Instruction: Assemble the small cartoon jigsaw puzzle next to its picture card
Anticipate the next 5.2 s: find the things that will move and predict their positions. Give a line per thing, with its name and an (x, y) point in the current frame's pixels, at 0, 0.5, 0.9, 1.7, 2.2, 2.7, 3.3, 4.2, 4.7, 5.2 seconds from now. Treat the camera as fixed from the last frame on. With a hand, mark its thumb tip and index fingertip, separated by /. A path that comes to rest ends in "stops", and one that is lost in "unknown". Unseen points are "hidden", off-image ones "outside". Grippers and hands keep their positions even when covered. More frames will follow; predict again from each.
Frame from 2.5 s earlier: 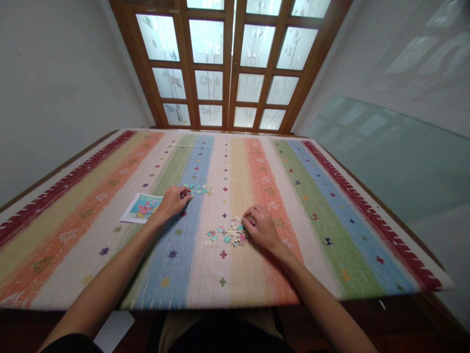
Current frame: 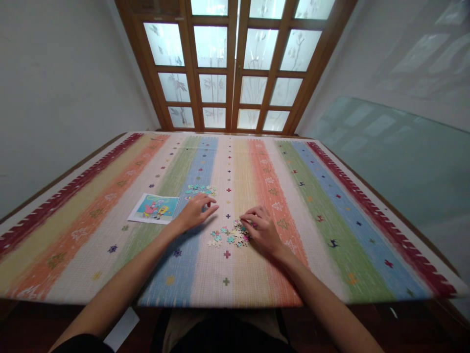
small jigsaw piece: (239, 219) (235, 216) (212, 200) (208, 198) hidden hidden hidden hidden hidden hidden
small jigsaw piece: hidden hidden hidden hidden hidden hidden (243, 218) (212, 194) (206, 198) hidden
left hand: (216, 207)/(216, 206) (233, 220)/(235, 215) (210, 204)/(212, 202) (208, 200)/(208, 198) (205, 199)/(208, 195) (228, 214)/(230, 210) (241, 223)/(242, 224) (211, 198)/(212, 197) (204, 200)/(208, 197) (205, 205)/(209, 204)
right hand: (243, 220)/(238, 222) (244, 221)/(235, 219) (244, 221)/(239, 221) (247, 220)/(247, 223) (251, 217)/(250, 220) (251, 217)/(248, 220) (257, 215)/(255, 217) (256, 214)/(254, 216) (256, 214)/(253, 217) (243, 226)/(237, 225)

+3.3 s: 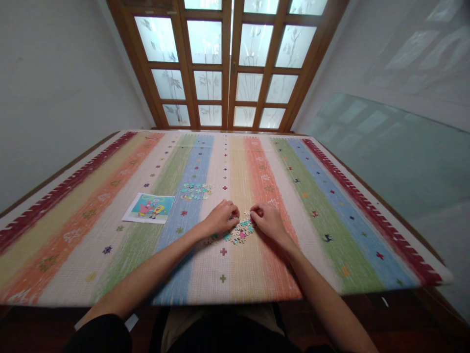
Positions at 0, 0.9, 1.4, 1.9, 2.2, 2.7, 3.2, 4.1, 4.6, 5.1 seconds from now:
small jigsaw piece: (239, 216) (208, 193) (203, 196) hidden hidden hidden hidden hidden hidden hidden
left hand: (237, 221)/(238, 221) (207, 196)/(209, 195) (201, 198)/(205, 195) (201, 203)/(205, 202) (201, 202)/(205, 199) (201, 201)/(204, 200) (205, 197)/(202, 199) (204, 198)/(202, 198) (201, 200)/(206, 195) (230, 231)/(234, 230)
right hand: (253, 212)/(251, 214) (252, 212)/(250, 213) (253, 212)/(250, 214) (239, 223)/(233, 222) (237, 224)/(234, 225) (237, 225)/(235, 226) (240, 219)/(238, 222) (241, 219)/(238, 222) (243, 217)/(238, 217) (246, 224)/(240, 228)

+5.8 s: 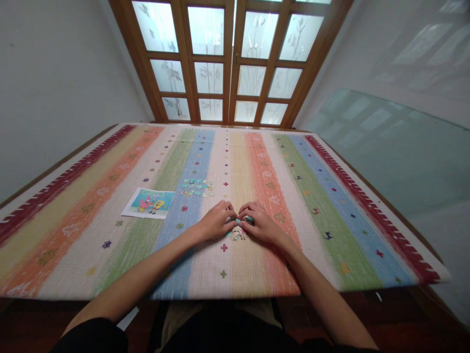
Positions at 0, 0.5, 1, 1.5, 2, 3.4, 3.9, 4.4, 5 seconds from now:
small jigsaw piece: (238, 222) (197, 205) (183, 200) hidden hidden hidden hidden hidden hidden
small jigsaw piece: hidden hidden hidden (238, 222) (238, 220) (219, 212) (190, 200) (190, 198) hidden
left hand: (238, 224)/(238, 223) (195, 203)/(193, 206) (182, 199)/(180, 202) (203, 205)/(204, 206) (234, 223)/(237, 221) (216, 211)/(216, 212) (188, 203)/(189, 204) (189, 201)/(189, 199) (232, 223)/(234, 215)

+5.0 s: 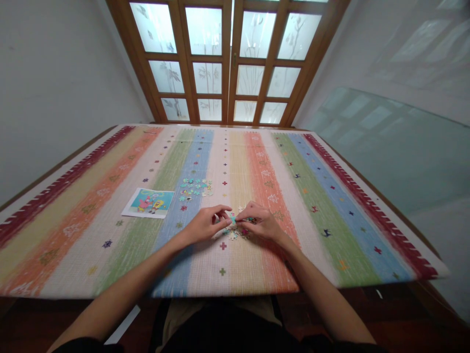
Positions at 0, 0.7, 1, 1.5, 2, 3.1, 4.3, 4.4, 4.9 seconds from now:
small jigsaw piece: (233, 220) (198, 198) (198, 198) (197, 199) (197, 199) (197, 199) hidden hidden hidden
small jigsaw piece: hidden hidden hidden hidden hidden (241, 231) (204, 201) (204, 201) hidden
left hand: (231, 222)/(233, 214) (196, 200)/(198, 199) (199, 201)/(198, 195) (185, 203)/(183, 193) (181, 204)/(184, 204) (236, 235)/(237, 234) (200, 204)/(204, 209) (200, 204)/(204, 208) (203, 199)/(205, 197)
right hand: (238, 222)/(236, 223) (241, 217)/(236, 219) (242, 215)/(238, 217) (246, 212)/(242, 214) (249, 209)/(246, 211) (247, 233)/(244, 232) (250, 219)/(250, 223) stops

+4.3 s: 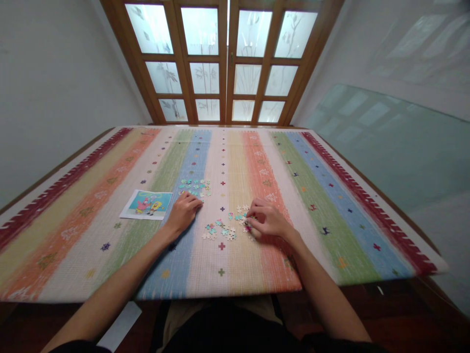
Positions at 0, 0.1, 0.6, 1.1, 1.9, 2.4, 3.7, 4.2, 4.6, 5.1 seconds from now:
left hand: (199, 204)/(202, 209) (198, 204)/(203, 209) (201, 199)/(203, 197) (196, 198)/(199, 196) (207, 211)/(212, 211) (217, 236)/(225, 232) (216, 232)/(218, 224) (245, 238)/(246, 233) (247, 234)/(246, 235) (244, 239)/(246, 234)
right hand: (248, 219)/(248, 222) (249, 219)/(249, 222) (249, 219)/(249, 222) (249, 218)/(250, 222) (245, 223)/(239, 219) (238, 230)/(235, 228) (260, 230)/(256, 230) (258, 236)/(253, 234) (264, 238)/(255, 236) (257, 241)/(251, 237)

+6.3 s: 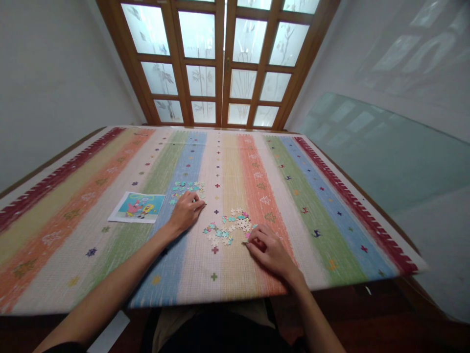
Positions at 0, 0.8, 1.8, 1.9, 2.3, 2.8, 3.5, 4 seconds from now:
small jigsaw piece: (245, 243) (227, 251) (169, 211) (169, 211) (168, 211) (168, 211) hidden hidden
small jigsaw piece: hidden hidden hidden hidden hidden (217, 232) (180, 207) hidden
left hand: (204, 205)/(204, 209) (223, 252)/(229, 254) (166, 216)/(169, 219) (166, 215)/(169, 217) (186, 221)/(189, 220) (212, 233)/(212, 236) (179, 208)/(177, 211) (201, 213)/(202, 215)
right hand: (249, 242)/(251, 247) (231, 251)/(233, 254) (240, 228)/(237, 231) (240, 228)/(237, 231) (235, 226)/(233, 233) (226, 230)/(224, 236) (251, 220)/(247, 220) (248, 226)/(246, 228)

